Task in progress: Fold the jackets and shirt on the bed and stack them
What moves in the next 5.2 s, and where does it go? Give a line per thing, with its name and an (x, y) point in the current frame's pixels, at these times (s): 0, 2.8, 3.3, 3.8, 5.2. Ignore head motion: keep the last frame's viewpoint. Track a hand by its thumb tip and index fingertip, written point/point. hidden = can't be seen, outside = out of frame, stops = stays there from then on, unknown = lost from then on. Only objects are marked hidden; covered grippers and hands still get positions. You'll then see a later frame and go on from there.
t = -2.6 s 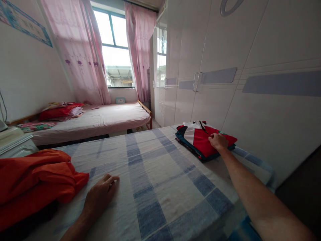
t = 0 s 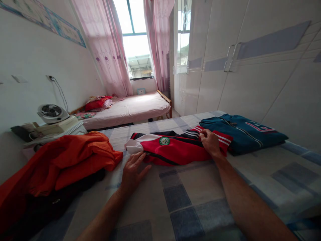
red, white and black jacket: (173, 149) (127, 136) (92, 147) (54, 160) (77, 149)
left hand: (150, 164)/(148, 154) (122, 122)/(116, 123) unknown
right hand: (201, 134)/(199, 134) (196, 141)/(193, 141) (195, 142)/(193, 141) (195, 142)/(193, 142) (237, 131)/(241, 130)

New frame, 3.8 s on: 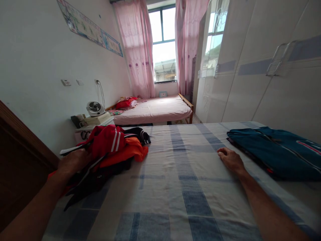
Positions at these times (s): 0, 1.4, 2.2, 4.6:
red, white and black jacket: (98, 145) (143, 137) stops
teal jacket with gray sleeves: (278, 151) (282, 148) (274, 145) (174, 155)
left hand: (93, 152)/(85, 159) (167, 165)/(170, 166) (166, 165)/(170, 165) (150, 128)/(152, 132)
right hand: (220, 154)/(218, 153) (281, 149)/(288, 150) (273, 139)/(278, 141) (212, 160)/(205, 157)

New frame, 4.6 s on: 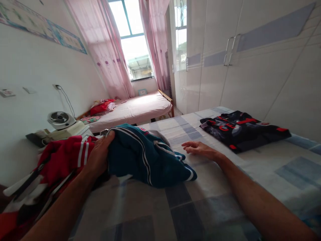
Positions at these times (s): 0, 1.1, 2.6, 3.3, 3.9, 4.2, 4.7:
teal jacket with gray sleeves: (145, 155) (132, 162) (66, 166) (57, 171) (34, 178) (51, 169) (51, 169)
left hand: (115, 132)/(123, 135) (114, 152)/(117, 146) (72, 153)/(61, 159) (120, 167)/(122, 165) (73, 154)/(65, 140) (147, 161)/(149, 153) (145, 164)/(145, 159)
right hand: (186, 150)/(182, 147) (190, 144)/(187, 142) (189, 146)/(187, 146) (189, 147)/(187, 146) (190, 147)/(186, 146) (190, 147)/(186, 145) (243, 131)/(247, 129)

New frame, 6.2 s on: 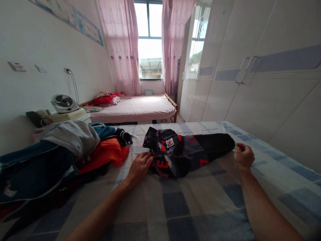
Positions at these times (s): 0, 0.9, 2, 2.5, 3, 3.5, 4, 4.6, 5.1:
black jacket with red lettering: (183, 153) (191, 153) (166, 156) (115, 140) (65, 125) (67, 143) (53, 160) (17, 171) (39, 166)
left hand: (152, 157)/(155, 155) (174, 152)/(166, 158) (159, 161)/(158, 161) unknown
right hand: (237, 148)/(237, 145) (229, 149)/(228, 146) (214, 151)/(210, 149) (213, 152)/(208, 150) (212, 152)/(208, 151) stops

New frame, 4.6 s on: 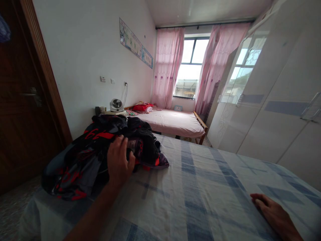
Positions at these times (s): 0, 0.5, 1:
left hand: (132, 153)/(128, 138) (158, 164)/(160, 165) (157, 165)/(159, 166)

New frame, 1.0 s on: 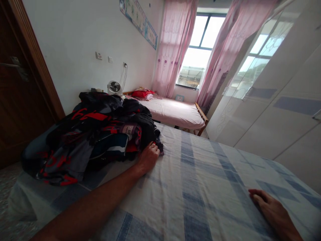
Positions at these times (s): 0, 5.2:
black jacket with red lettering: (95, 131) (214, 205)
left hand: (156, 154)/(158, 155) (158, 146)/(152, 145)
right hand: (253, 193)/(249, 192) (297, 205)/(293, 204)

